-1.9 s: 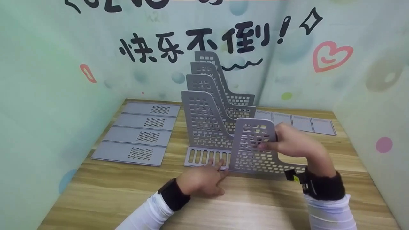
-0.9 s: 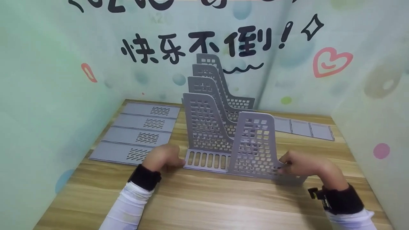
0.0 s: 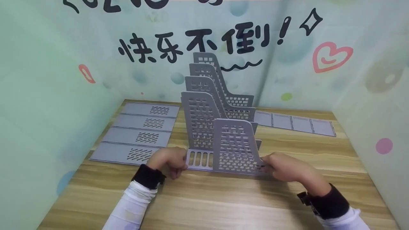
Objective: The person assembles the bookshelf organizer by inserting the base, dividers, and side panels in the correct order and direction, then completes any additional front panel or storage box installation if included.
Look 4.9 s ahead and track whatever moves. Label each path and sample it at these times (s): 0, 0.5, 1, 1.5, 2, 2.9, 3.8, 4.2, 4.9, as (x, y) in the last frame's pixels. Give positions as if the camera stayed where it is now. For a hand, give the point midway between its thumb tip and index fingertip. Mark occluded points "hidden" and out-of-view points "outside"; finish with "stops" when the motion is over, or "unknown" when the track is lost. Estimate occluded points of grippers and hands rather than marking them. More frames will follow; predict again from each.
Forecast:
gray organizer base with dividers: (214, 116) (219, 112) (220, 112) (219, 114) (220, 113) (214, 114) (238, 125) (239, 130) (240, 131)
gray perforated side panel: (235, 152) (214, 152) (215, 154) (214, 154) (215, 154) (206, 153) (247, 177) (251, 179) (250, 179)
left hand: (184, 166) (196, 170) (189, 160) (193, 144) (196, 144) (174, 106) (178, 140) (180, 151) (161, 141)
right hand: (262, 166) (241, 164) (251, 137) (261, 130) (260, 138) (260, 136) (289, 118) (282, 118) (282, 116)

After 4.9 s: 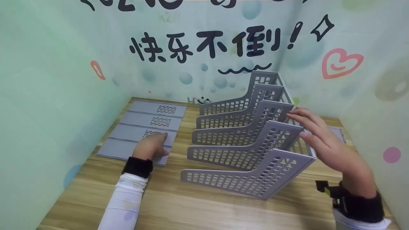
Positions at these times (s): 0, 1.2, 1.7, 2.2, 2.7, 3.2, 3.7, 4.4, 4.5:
gray perforated side panel: (257, 181) (257, 182) (256, 182) (257, 181) (273, 171) (277, 167) stops
large gray back panel: (143, 129) (162, 143) (162, 144) (162, 144) (164, 143) (164, 143) (157, 141) stops
left hand: (167, 140) (184, 159) (192, 155) (192, 156) (192, 156) (191, 156) (194, 155) (188, 144) (190, 140)
right hand: (291, 120) (290, 119) (287, 118) (287, 138) (220, 172) (220, 167) (218, 168) stops

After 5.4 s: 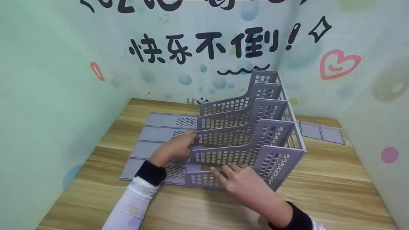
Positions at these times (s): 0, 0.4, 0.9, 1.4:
left hand: (192, 141) (187, 127) (199, 122) (200, 121)

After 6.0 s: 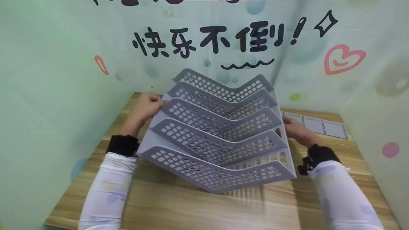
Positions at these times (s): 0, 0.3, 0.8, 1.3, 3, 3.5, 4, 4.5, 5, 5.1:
gray organizer base with dividers: (220, 125) (219, 126) (227, 128) (226, 128) (231, 130) (232, 127) stops
gray perforated side panel: (208, 174) (204, 169) (212, 172) (212, 173) (216, 175) (218, 167) (216, 162) stops
large gray back panel: (157, 125) (165, 115) (186, 122) (185, 126) (198, 92) (200, 88) stops
narrow gray front panel: (310, 125) (310, 125) (305, 123) (305, 125) (312, 154) (312, 130) (311, 97) (286, 134) (283, 132) (282, 132)
left hand: (164, 102) (171, 85) (208, 67) (210, 67) (217, 134) (218, 126) (216, 121) stops

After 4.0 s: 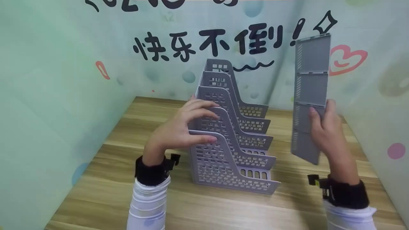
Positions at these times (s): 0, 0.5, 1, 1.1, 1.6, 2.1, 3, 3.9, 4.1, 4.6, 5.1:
narrow gray front panel: (311, 99) (287, 137) (283, 135) (283, 135) (283, 136) (281, 137) (278, 137) (278, 138) (278, 140) (279, 145) (279, 151)
right hand: (312, 102) (287, 118) (285, 117) (285, 117) (282, 116) (280, 117) (278, 115) (277, 116) (275, 116) (269, 105) (265, 108)

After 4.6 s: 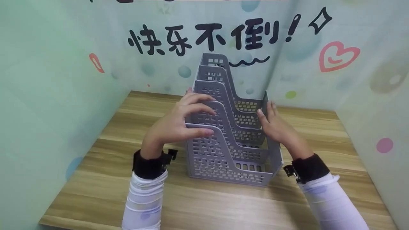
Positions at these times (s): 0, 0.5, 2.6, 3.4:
gray perforated side panel: (212, 159) (212, 159) (189, 138) hidden
large gray back panel: (196, 83) (197, 83) (222, 90) hidden
narrow gray front panel: (273, 139) (272, 144) (245, 168) hidden
left hand: (211, 119) (211, 119) (194, 106) unknown
right hand: (264, 100) (260, 103) (268, 145) unknown

